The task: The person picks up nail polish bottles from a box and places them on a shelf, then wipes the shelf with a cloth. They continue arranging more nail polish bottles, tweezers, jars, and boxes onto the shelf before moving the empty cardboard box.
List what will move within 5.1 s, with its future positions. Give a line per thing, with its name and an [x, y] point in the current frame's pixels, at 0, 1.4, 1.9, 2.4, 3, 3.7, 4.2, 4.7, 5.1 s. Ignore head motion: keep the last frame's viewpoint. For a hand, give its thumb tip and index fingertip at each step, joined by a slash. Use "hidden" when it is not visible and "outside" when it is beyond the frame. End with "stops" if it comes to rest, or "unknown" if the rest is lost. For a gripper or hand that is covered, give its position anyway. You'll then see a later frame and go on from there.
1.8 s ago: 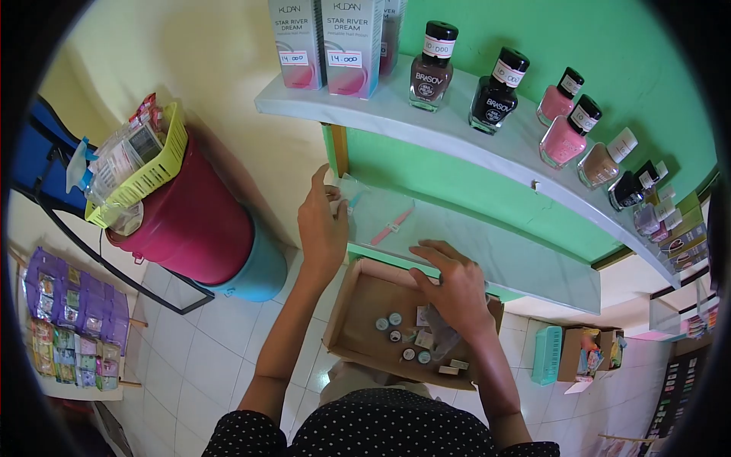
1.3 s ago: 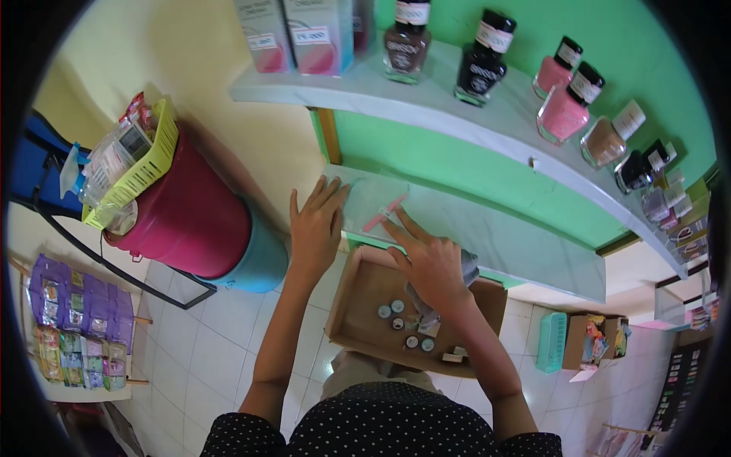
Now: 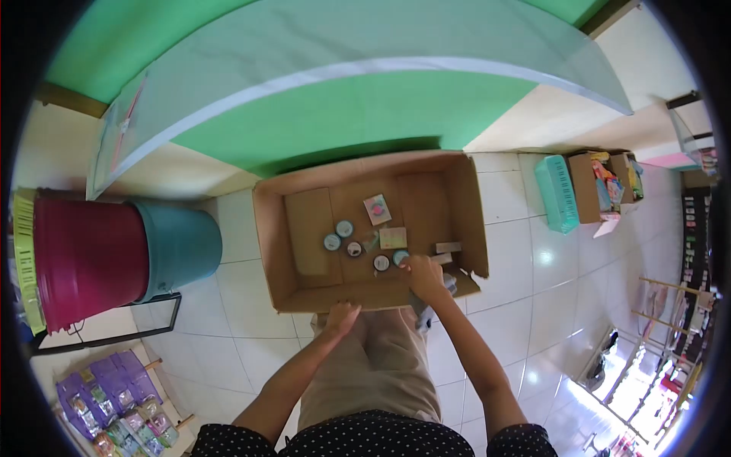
grey cleaning cloth: [427, 302] [390, 315] [304, 326] [250, 366] [298, 138] [266, 170] [332, 49] [596, 88] [400, 284]
packaged teal tweezers: [371, 241] [360, 267] [292, 269] [165, 126] [176, 82] [171, 86] [174, 79] stops
left hand: [350, 314]/[354, 309] [347, 279]/[349, 248] [292, 310]/[296, 271] [163, 253]/[114, 200] [128, 214]/[102, 162] [155, 199]/[127, 146] [199, 174]/[160, 92] [224, 174]/[189, 97] [376, 305]/[375, 238]
right hand: [406, 274]/[405, 267] [367, 265]/[362, 257] [330, 220]/[338, 206] [168, 105]/[175, 133] [200, 42]/outside [165, 145]/[164, 103] [252, 32]/outside [576, 51]/[585, 46] [436, 246]/[415, 233]

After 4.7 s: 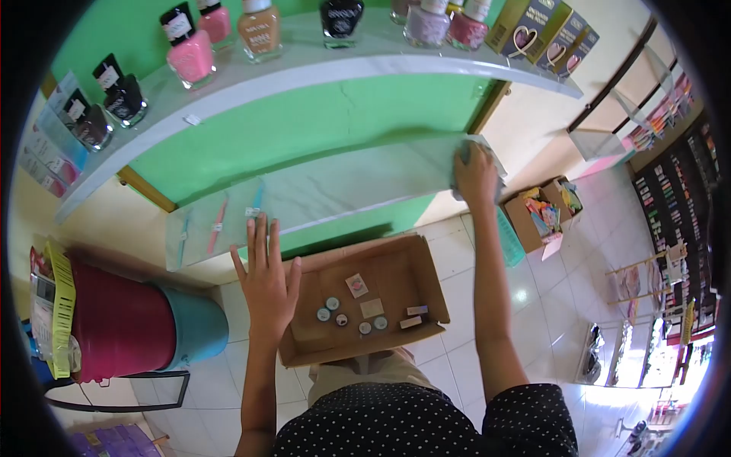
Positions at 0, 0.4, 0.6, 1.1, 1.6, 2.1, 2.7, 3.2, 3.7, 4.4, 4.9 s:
grey cleaning cloth: [475, 171] [380, 304] [391, 339] [408, 371] [419, 364] [389, 320] [394, 331] [429, 319] [435, 319] [432, 324] [403, 348]
makeup sponge box: [371, 308] [371, 308] [371, 308] [377, 305] [378, 299] [366, 304] [393, 202] [493, 146] [502, 151] stops
left hand: [292, 260]/[274, 223] [370, 318]/[364, 283] [384, 334]/[382, 318] [378, 313]/[377, 295] [368, 288]/[379, 288] [367, 307]/[365, 293] [413, 215]/[397, 189] [498, 159]/[496, 142] [508, 164]/[502, 148] [424, 306]/[426, 283] [325, 324]/[316, 309]
right hand: [459, 154]/[466, 147] [393, 283]/[382, 280] [408, 321]/[403, 317] [409, 378]/[419, 375] [422, 372]/[421, 358] [383, 351]/[377, 325] [412, 321]/[402, 312] [445, 315]/[438, 305] [451, 315]/[442, 305] [442, 332]/[443, 318] [406, 369]/[411, 360]

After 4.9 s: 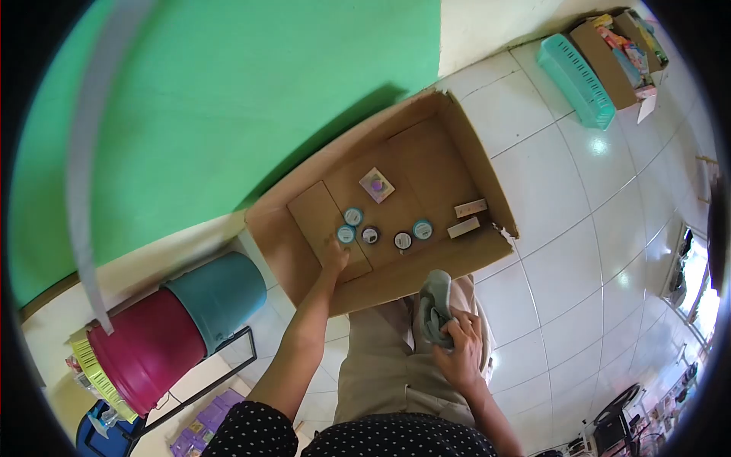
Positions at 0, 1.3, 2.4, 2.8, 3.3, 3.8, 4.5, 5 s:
grey cleaning cloth: [435, 308] [210, 435] [128, 342] [242, 414] [459, 279] [479, 255] [356, 380] [308, 413]
round blue jar: [345, 234] [238, 374] [70, 242] [65, 250] stops
round blue jar: [423, 230] [423, 230] [423, 230] [423, 230] [423, 230] [422, 229] [327, 349] [210, 384]
left hand: [347, 251]/[333, 234] [176, 373]/[224, 350] [89, 310]/[45, 274] [93, 301]/[45, 265] [291, 349]/[258, 334] [329, 342]/[312, 320] [326, 383]/[315, 322] [243, 418]/[153, 347]
right hand: [439, 345]/[445, 333] outside/[212, 438] [90, 281]/[51, 214] [208, 384]/[159, 315] [431, 252]/[438, 237] [426, 234]/[418, 220] [320, 362]/[340, 341] [290, 419]/[268, 333]

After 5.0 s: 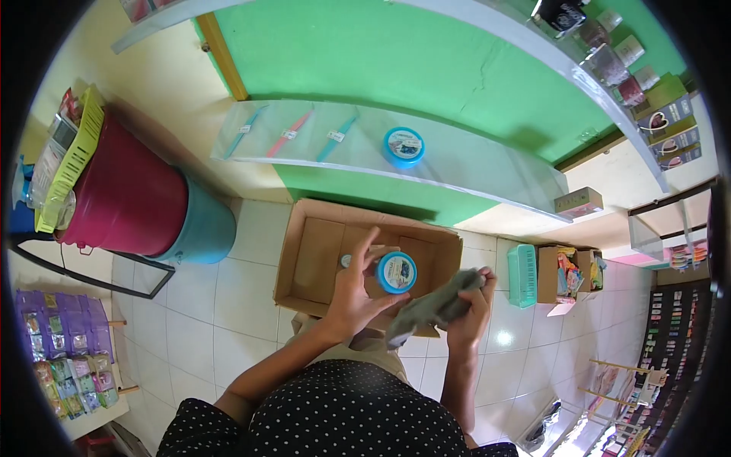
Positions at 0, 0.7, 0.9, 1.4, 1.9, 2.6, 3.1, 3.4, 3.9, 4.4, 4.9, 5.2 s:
grey cleaning cloth: [434, 306] [458, 293] [474, 291] [437, 221] [446, 242] [414, 298] [375, 294] [384, 295] [411, 317] [422, 272] [438, 308] [457, 279]
round blue jar: [396, 272] [438, 261] [444, 238] [450, 160] stops
round blue jar: [346, 260] [346, 260] [346, 260] [346, 260] [346, 260] [346, 260] [349, 259] [355, 265] [396, 289] [409, 258] [416, 262] [428, 258]
left hand: [405, 297]/[377, 231] [425, 294]/[423, 196] [437, 275]/[435, 167] [414, 169]/[417, 119] [413, 164]/[417, 130] [337, 300]/[343, 280] [250, 343]/[251, 326] [270, 335]/[270, 318] [383, 293]/[383, 285] [403, 270]/[399, 253] [404, 248]/[411, 246] [421, 242]/[421, 231]
right hand: [457, 292]/[470, 264] [445, 285]/[462, 237] [438, 275]/[457, 220] [445, 182]/[462, 158] [445, 182]/[458, 161] [413, 285]/[414, 281] [346, 263]/[349, 252] [351, 276]/[360, 262] [399, 312]/[399, 275] [416, 264]/[428, 241] [438, 283]/[441, 233] [426, 288]/[437, 229]

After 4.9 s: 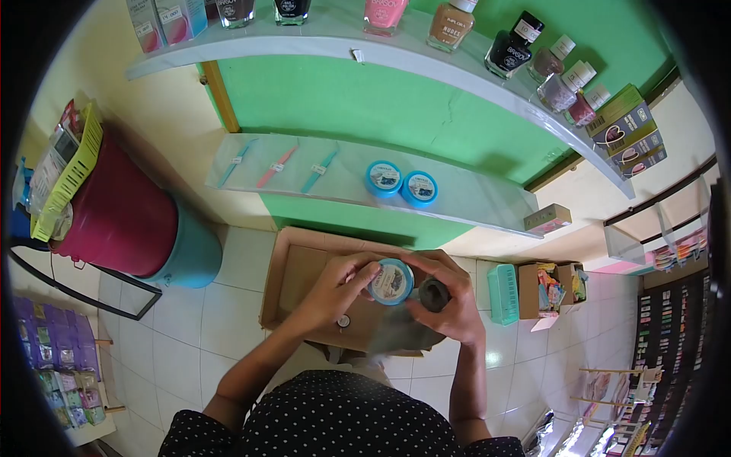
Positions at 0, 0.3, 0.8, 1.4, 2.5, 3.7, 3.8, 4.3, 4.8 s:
grey cleaning cloth: [411, 320] [428, 294] [407, 230] [409, 270] [469, 205] [367, 333] [369, 332] [370, 327] [387, 311]
round blue jar: [391, 281] [401, 277] [407, 173] stops
round purple jar: [343, 321] [343, 321] [343, 321] [343, 321] hidden hidden [344, 318] [376, 311] [374, 283]
round purple jar: [332, 307] [332, 307] [332, 307] [332, 307] hidden hidden [335, 311] [355, 303] [353, 268]
left hand: [379, 269]/[386, 267] [394, 262]/[394, 253] [346, 228]/[347, 207] [406, 290]/[405, 266] [359, 302]/[360, 285] [330, 314]/[336, 303] [330, 314]/[336, 303] [359, 307]/[357, 302] [368, 276]/[359, 258]
right hand: [411, 298]/[411, 254] [401, 304]/[408, 251] [393, 189]/[424, 165] [448, 246]/[452, 221] [473, 210]/[471, 188] [341, 323]/[339, 312] [345, 322]/[347, 311] [385, 311]/[374, 312] [381, 299]/[384, 284]

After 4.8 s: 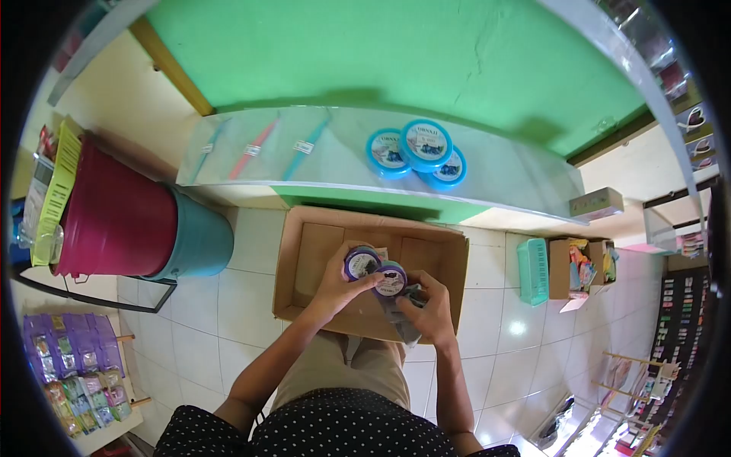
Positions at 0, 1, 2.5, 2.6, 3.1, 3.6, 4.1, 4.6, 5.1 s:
grey cleaning cloth: [404, 313] [440, 321] [484, 267] [497, 258] [474, 255] [467, 254] [462, 257] [458, 253] [453, 330]
round blue jar: [388, 152] [388, 152] [388, 152] [388, 152] [388, 152] [381, 151] [371, 151] [366, 150] [366, 148]
round blue jar: [445, 167] [445, 167] [445, 167] [445, 167] [445, 167] [445, 167] [427, 164] stops
round purple jar: [389, 280] [409, 303] [489, 171] [489, 171] [485, 173] [478, 170] [472, 168] stops
round purple jar: [362, 264] [382, 278] [376, 283] [375, 284] [370, 237] [374, 223] [362, 220] [358, 218] [436, 300]
left hand: [381, 273]/[370, 249] [404, 293]/[388, 260] [386, 292]/[382, 264] [386, 293]/[382, 265] [386, 243]/[378, 208] [377, 236]/[376, 206] [367, 238]/[366, 206] [362, 236]/[363, 205] [430, 290]/[428, 242]
right hand: [398, 298]/[402, 280] [413, 324]/[437, 274] [506, 225]/[516, 202] [509, 205]/[518, 179] [485, 201]/[495, 178] [479, 201]/[487, 176] [473, 199]/[481, 174] [469, 199]/[479, 174] [424, 319]/[448, 252]

